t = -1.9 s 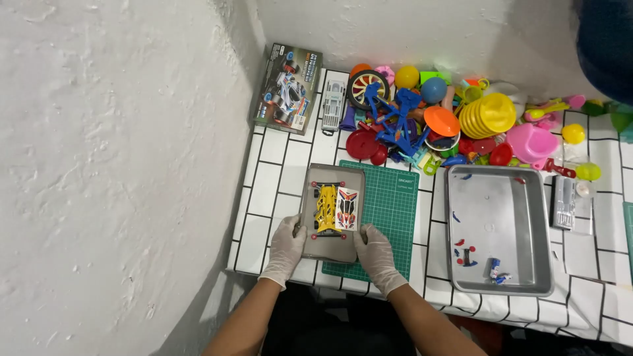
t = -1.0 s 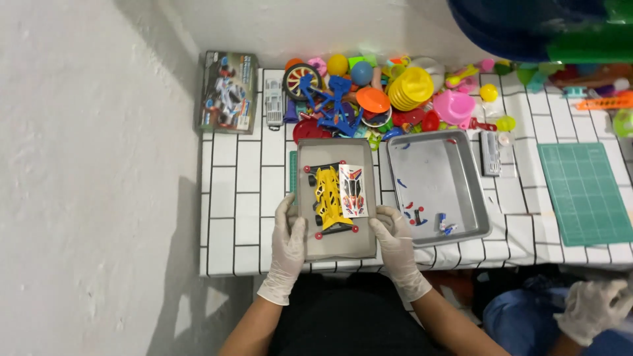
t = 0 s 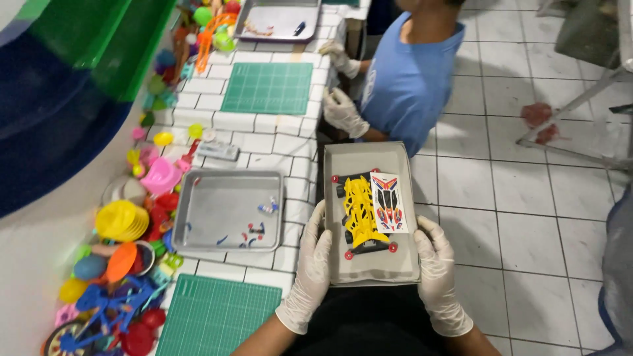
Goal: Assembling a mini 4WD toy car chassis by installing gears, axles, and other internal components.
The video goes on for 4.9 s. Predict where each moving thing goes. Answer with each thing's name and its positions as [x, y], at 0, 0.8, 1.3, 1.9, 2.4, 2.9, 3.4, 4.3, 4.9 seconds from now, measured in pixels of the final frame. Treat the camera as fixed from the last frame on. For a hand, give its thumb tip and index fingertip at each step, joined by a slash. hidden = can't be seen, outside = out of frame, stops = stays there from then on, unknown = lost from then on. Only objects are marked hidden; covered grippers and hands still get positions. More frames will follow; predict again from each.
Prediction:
open cardboard box with yellow toy car: [370, 214] [622, 114] outside outside outside outside outside hidden hidden
left hand: [327, 231]/[322, 203] [584, 96]/[585, 94] outside outside outside outside outside outside outside
right hand: [418, 234]/[416, 220] outside outside outside outside outside outside outside outside

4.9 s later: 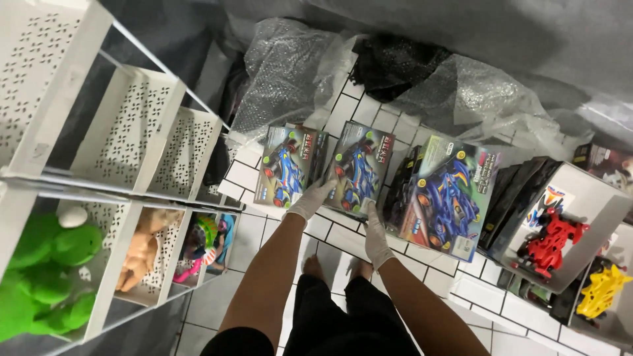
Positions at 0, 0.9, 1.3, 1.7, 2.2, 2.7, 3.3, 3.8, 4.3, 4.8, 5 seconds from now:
small blue car kit box: [358, 169] [352, 180] stops
left hand: [343, 177]/[331, 178] [332, 191]/[325, 187] [337, 191]/[328, 192] [329, 188]/[322, 180] [317, 190]/[320, 178] [325, 188]/[327, 176] [324, 194]/[318, 177] [264, 164]/[267, 158] [268, 155]/[267, 145] [263, 162]/[262, 148] [262, 164]/[262, 150]
right hand: [368, 202]/[374, 201] [363, 215]/[373, 215] [363, 212]/[373, 215] [358, 219]/[374, 214] [351, 215]/[363, 206] [355, 211]/[369, 205] [351, 221]/[377, 214] [290, 188]/[312, 181] [297, 190]/[311, 184] [291, 188]/[314, 173] [291, 192]/[312, 177]

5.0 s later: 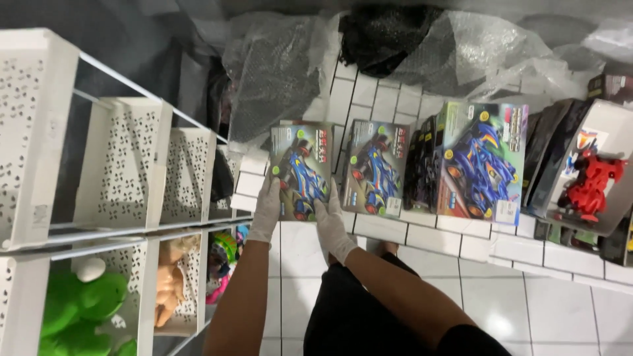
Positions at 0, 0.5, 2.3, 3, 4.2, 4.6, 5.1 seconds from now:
small blue car kit box: [301, 173] [305, 180] [311, 187] hidden hidden hidden hidden
left hand: [282, 178]/[277, 163] [289, 179]/[287, 169] [404, 255]/[394, 265] outside outside outside outside
right hand: [317, 200]/[334, 179] [318, 211]/[325, 199] [521, 317]/[508, 312] outside outside outside outside

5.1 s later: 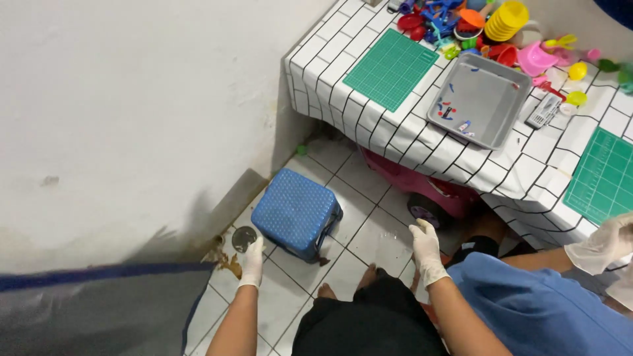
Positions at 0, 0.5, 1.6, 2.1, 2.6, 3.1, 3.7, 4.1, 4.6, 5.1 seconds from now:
box lid with white race car picture: hidden outside outside outside outside [353, 20] [355, 22] [354, 26] stops
left hand: [262, 235]/[262, 240] [333, 157]/[323, 156] outside outside outside [335, 30]/[329, 42] [339, 33]/[332, 39] [342, 37]/[332, 42] [339, 41]/[330, 46] [339, 31]/[328, 41]
right hand: [412, 224]/[420, 218] [416, 142]/[425, 134] [386, 20]/[390, 20] outside/[380, 0] [368, 20]/[372, 25] [355, 24]/[362, 38] [355, 25]/[362, 46] [356, 31]/[363, 51] [355, 35]/[359, 57] [354, 38]/[355, 61]

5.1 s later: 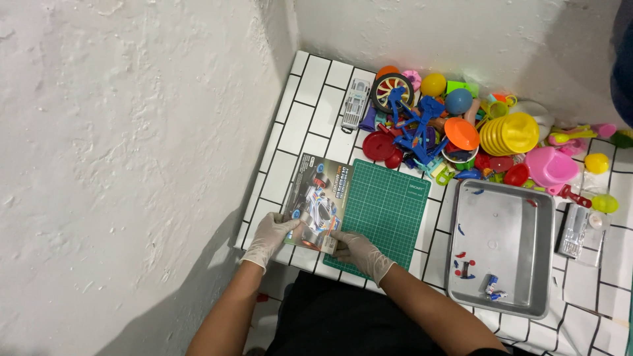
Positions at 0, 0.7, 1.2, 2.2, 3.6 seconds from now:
box lid with white race car picture: [318, 204] [317, 198] [284, 164] [285, 165] [276, 162]
gray cardboard box base: hidden hidden [321, 198] [349, 203] [535, 240]
red and black car kit parts: hidden hidden [322, 200] [345, 212] [504, 237]
left hand: [302, 222]/[287, 222] [295, 210]/[288, 214] [288, 220]/[267, 202] [270, 197]/[256, 193] [317, 340]/[310, 301]
right hand: [327, 229]/[334, 236] [334, 210]/[336, 222] [301, 212]/[302, 203] [369, 214]/[373, 204] [538, 253]/[562, 251]

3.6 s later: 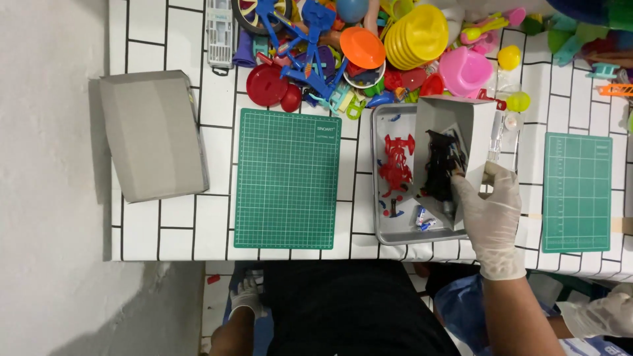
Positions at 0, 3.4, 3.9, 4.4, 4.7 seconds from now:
gray cardboard box base: [455, 163] [173, 164] [151, 142] [133, 152] [135, 151]
red and black car kit parts: [423, 168] [403, 178] stops
right hand: [459, 178]/[482, 169] [221, 174]/[231, 144] [177, 136]/[193, 126] [181, 129]/[188, 127] [179, 135]/[186, 132]

